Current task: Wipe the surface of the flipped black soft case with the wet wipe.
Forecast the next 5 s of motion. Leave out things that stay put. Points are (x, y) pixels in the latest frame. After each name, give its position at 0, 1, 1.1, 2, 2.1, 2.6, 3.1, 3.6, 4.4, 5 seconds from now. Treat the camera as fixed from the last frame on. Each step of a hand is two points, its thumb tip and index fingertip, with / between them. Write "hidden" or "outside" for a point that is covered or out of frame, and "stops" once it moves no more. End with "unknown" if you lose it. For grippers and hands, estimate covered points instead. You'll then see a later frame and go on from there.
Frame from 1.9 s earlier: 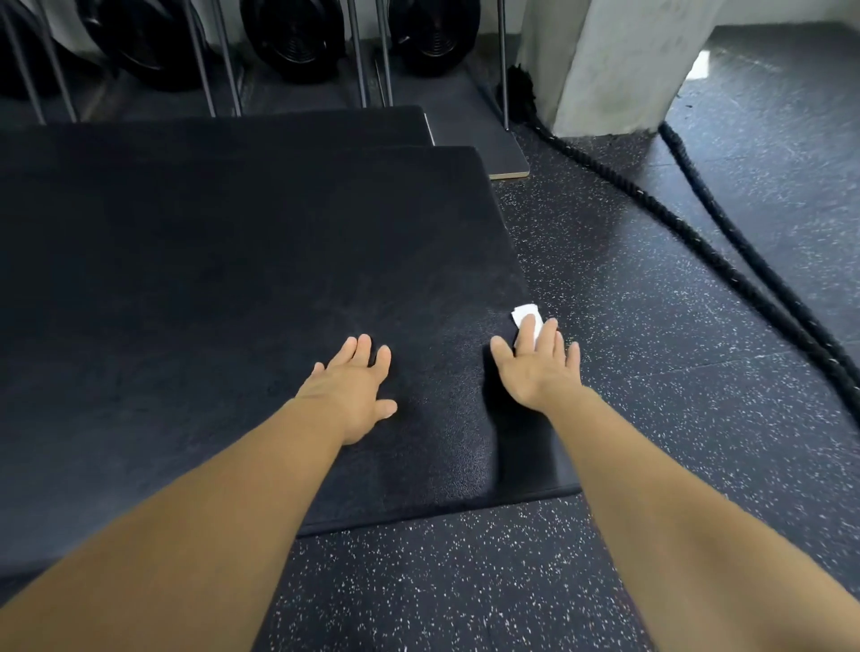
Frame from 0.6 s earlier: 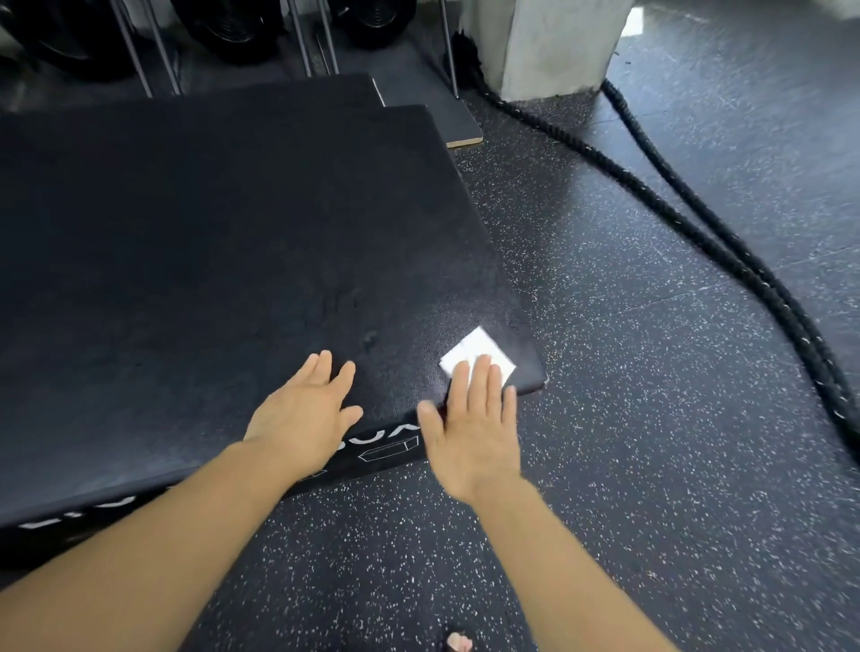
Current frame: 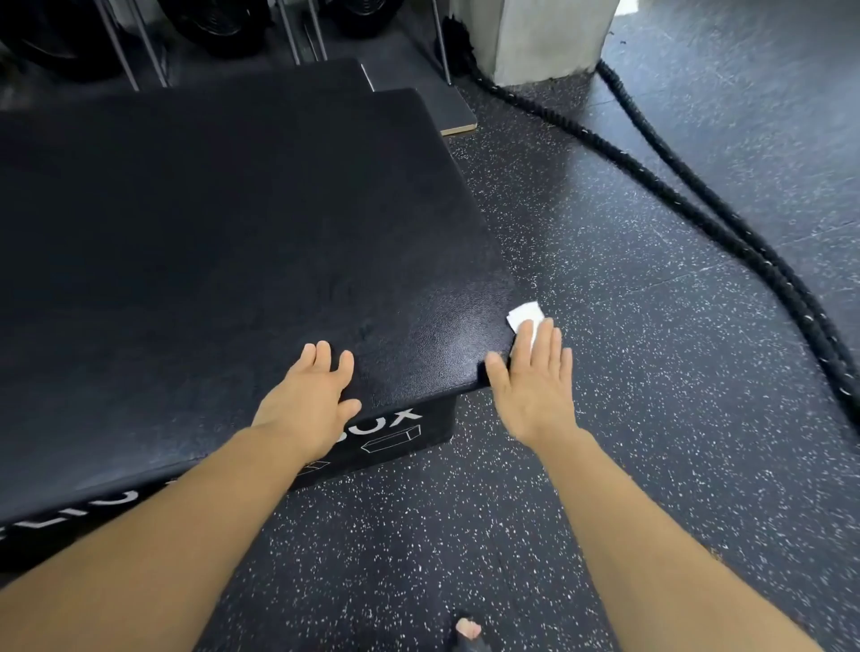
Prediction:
folded white wet wipe: (527, 320) (491, 366) (463, 374) (289, 449) (272, 456) (73, 517) (79, 508) outside outside outside
left hand: (353, 391)/(346, 341) (345, 390)/(345, 342) (337, 389)/(342, 342) (74, 524)/(72, 476) (52, 537)/(53, 490) outside outside outside outside outside
right hand: (494, 353)/(531, 320) (501, 382)/(498, 373) (473, 388)/(470, 378) (359, 434)/(348, 445) (348, 438)/(337, 449) (106, 485)/(107, 501) (122, 482)/(114, 496) outside outside outside

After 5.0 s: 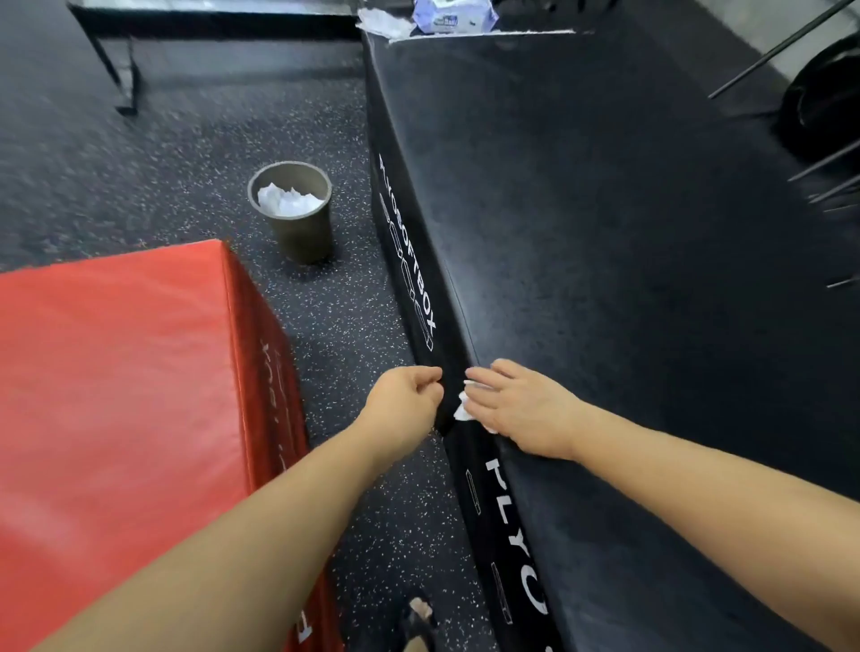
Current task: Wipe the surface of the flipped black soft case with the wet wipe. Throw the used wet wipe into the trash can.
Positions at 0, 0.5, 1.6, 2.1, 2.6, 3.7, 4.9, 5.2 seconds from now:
folded white wet wipe: (465, 405) (455, 363) (409, 205) (399, 175) (377, 109) (371, 55) outside (377, 1)
left hand: (432, 380)/(438, 359) (445, 337)/(461, 337) (371, 185)/(376, 176) (366, 158)/(370, 149) (367, 100)/(376, 89) (356, 53)/(372, 45) outside/(374, 1) outside
right hand: (493, 408)/(474, 399) (476, 352)/(463, 347) (418, 210)/(415, 207) (418, 178)/(411, 177) (392, 110)/(386, 110) (376, 60)/(372, 59) outside (388, 7)/(386, 0)

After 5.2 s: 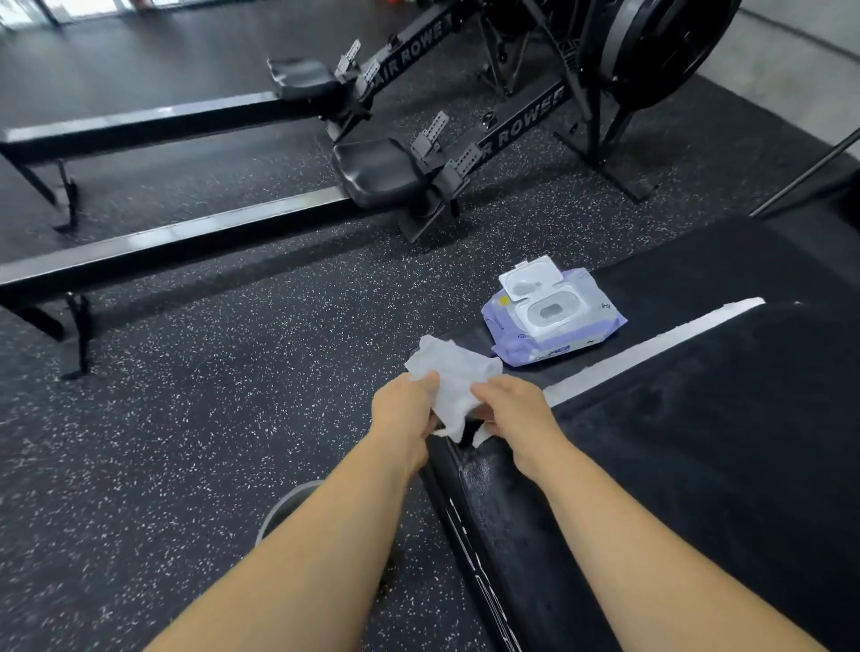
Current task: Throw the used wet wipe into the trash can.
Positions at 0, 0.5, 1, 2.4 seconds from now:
folded white wet wipe: (453, 390) (460, 375) (451, 380) (322, 546)
crumpled white wet wipe: (451, 366) (454, 366) (450, 376) (329, 539)
left hand: (432, 384)/(439, 383) (423, 360)/(428, 366) (417, 382)/(419, 381) (308, 538)/(298, 537)
right hand: (470, 391)/(472, 396) (497, 361)/(494, 349) (492, 371)/(487, 372) (343, 496)/(345, 502)

